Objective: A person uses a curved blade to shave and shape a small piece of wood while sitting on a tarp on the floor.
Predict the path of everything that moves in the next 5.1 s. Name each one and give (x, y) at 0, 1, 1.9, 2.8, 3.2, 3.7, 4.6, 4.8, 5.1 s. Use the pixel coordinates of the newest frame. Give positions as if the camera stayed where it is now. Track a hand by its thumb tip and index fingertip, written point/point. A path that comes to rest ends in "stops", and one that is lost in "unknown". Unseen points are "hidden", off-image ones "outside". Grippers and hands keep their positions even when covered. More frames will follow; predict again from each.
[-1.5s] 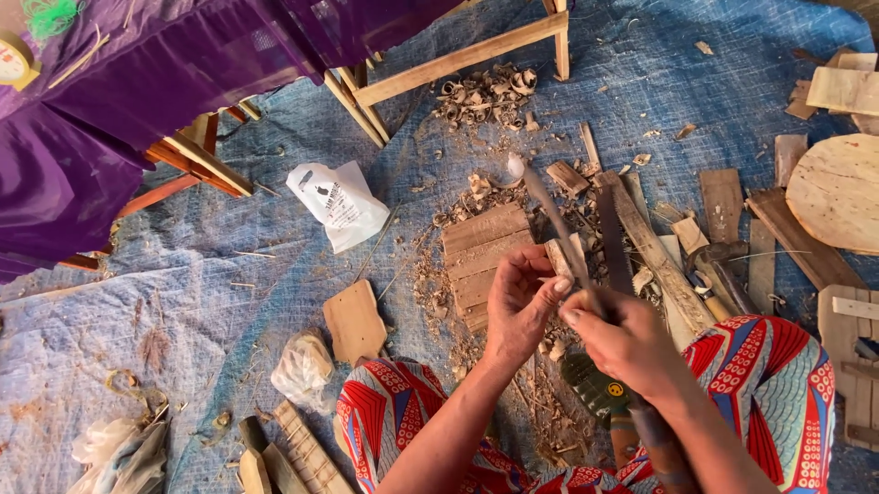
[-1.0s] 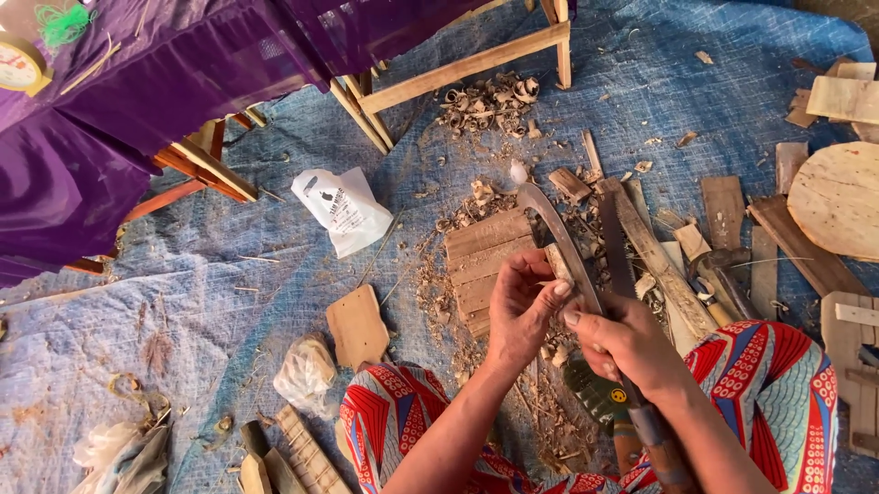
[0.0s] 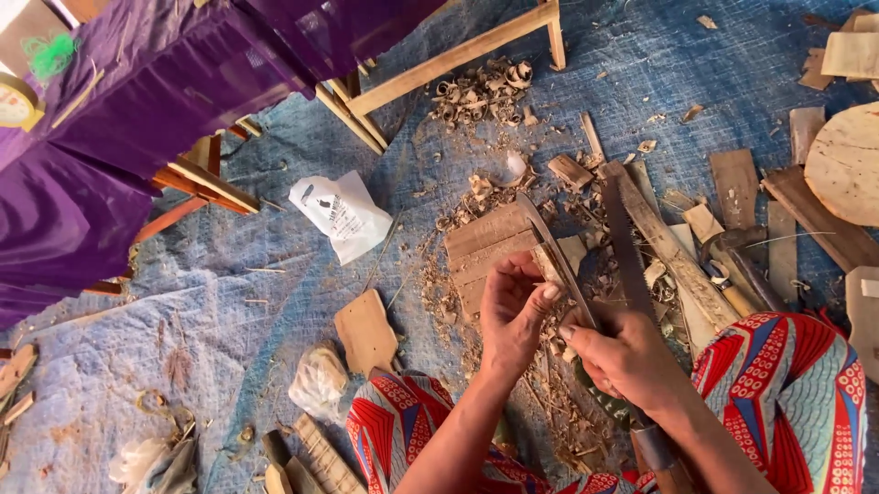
curved billhook blade with handle: (582, 305) (589, 291) (604, 284) (582, 291) (586, 290) (580, 295) (583, 301) stops
left hand: (549, 291)/(532, 262) (556, 282)/(538, 254) (554, 278)/(540, 259) (556, 280)/(537, 257) (560, 277)/(538, 255) (559, 277)/(534, 252) (569, 285)/(534, 225) (575, 279)/(547, 229) (570, 288)/(543, 231)
right hand: (570, 337)/(573, 351) (571, 325)/(580, 341) (580, 327)/(583, 346) (568, 327)/(572, 336) (569, 317)/(563, 328) (562, 318)/(568, 330) (562, 323)/(566, 327) (563, 329)/(564, 327) (562, 323)/(581, 287)

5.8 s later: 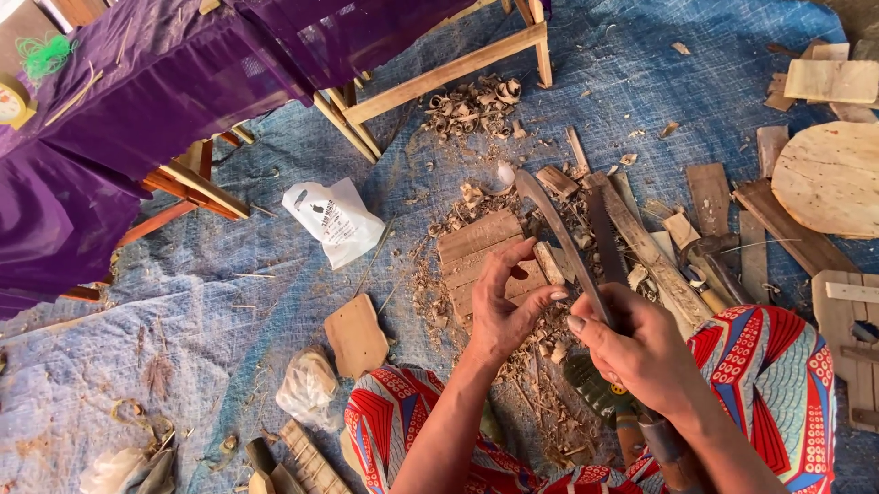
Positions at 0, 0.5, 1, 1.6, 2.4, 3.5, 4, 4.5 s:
curved billhook blade with handle: (593, 294) (589, 301) (583, 300) (581, 303) (585, 312) (597, 309) (597, 301) (605, 297)
small piece of wood: (552, 263) (554, 268) (554, 264) (554, 269) (553, 272) (563, 273) (561, 260) (569, 259)
left hand: (558, 294)/(531, 243) (566, 294)/(535, 243) (565, 292)/(533, 241) (568, 293)/(535, 243) (556, 282)/(541, 243) (559, 284)/(541, 239) (560, 284)/(547, 244) (573, 291)/(556, 248)
right hand: (576, 330)/(578, 338) (570, 318)/(563, 317) (567, 327)/(567, 330) (568, 322)/(567, 329) (559, 337)/(567, 262) (573, 329)/(568, 266) (570, 333)/(569, 264) (579, 324)/(580, 266)

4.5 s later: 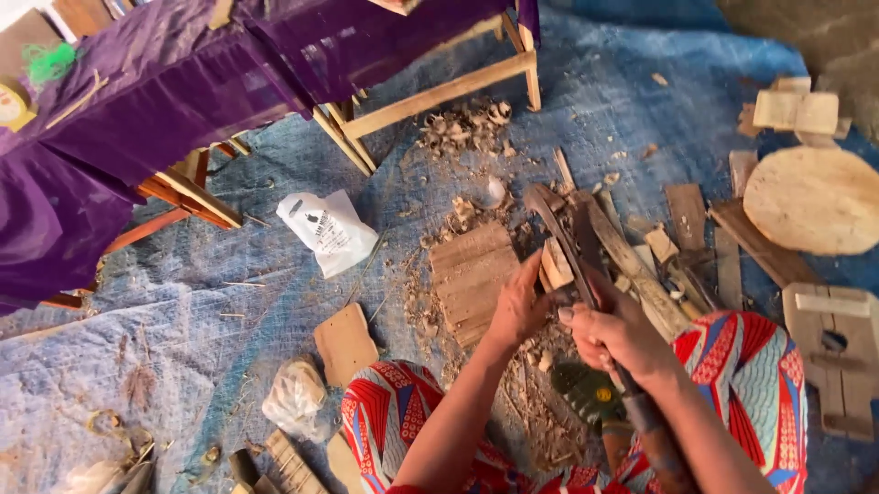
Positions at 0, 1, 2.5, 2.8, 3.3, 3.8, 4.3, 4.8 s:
curved billhook blade with handle: (588, 295) (565, 305) (567, 313) (556, 313) (552, 317) (573, 312) (566, 312) (560, 311)
small piece of wood: (555, 265) (528, 280) stops
left hand: (559, 295)/(542, 255) (542, 305)/(509, 257) (531, 303)/(505, 261) (538, 301)/(506, 258) (537, 302)/(505, 260) (535, 299)/(505, 266) (541, 297)/(508, 258) (538, 299)/(508, 257)
right hand: (564, 320)/(564, 268) (551, 328)/(540, 292) (550, 340)/(550, 352) (549, 339)/(539, 335) (547, 342)/(542, 346) (552, 340)/(550, 356) (550, 334)/(549, 340) (546, 328)/(550, 334)

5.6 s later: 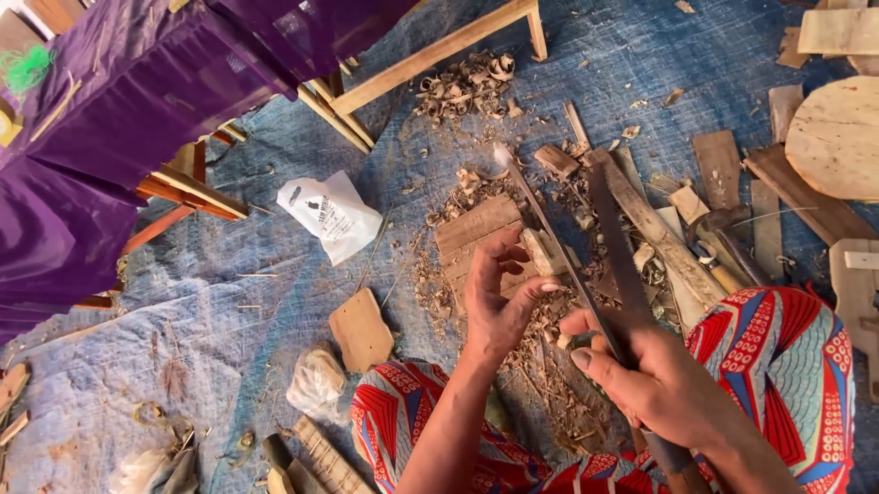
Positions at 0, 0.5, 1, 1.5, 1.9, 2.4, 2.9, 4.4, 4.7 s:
right hand: (579, 354)/(563, 334) (572, 347)/(558, 344) (571, 344)/(553, 341) (570, 344)/(559, 344) (575, 352)/(561, 351) stops

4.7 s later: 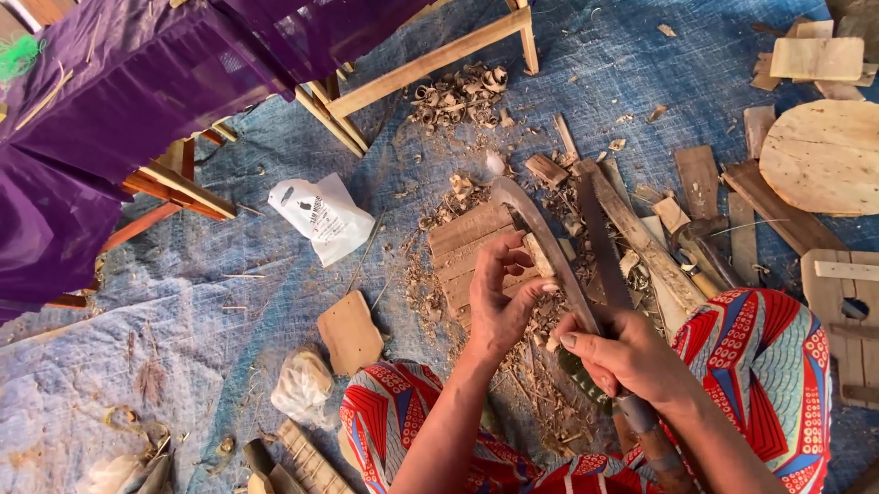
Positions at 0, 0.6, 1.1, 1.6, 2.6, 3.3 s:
right hand: (567, 345)/(559, 347) (564, 340)/(559, 340) (568, 341)/(563, 339) (577, 351)/(572, 359) (568, 339)/(567, 344) (578, 344)/(574, 351)

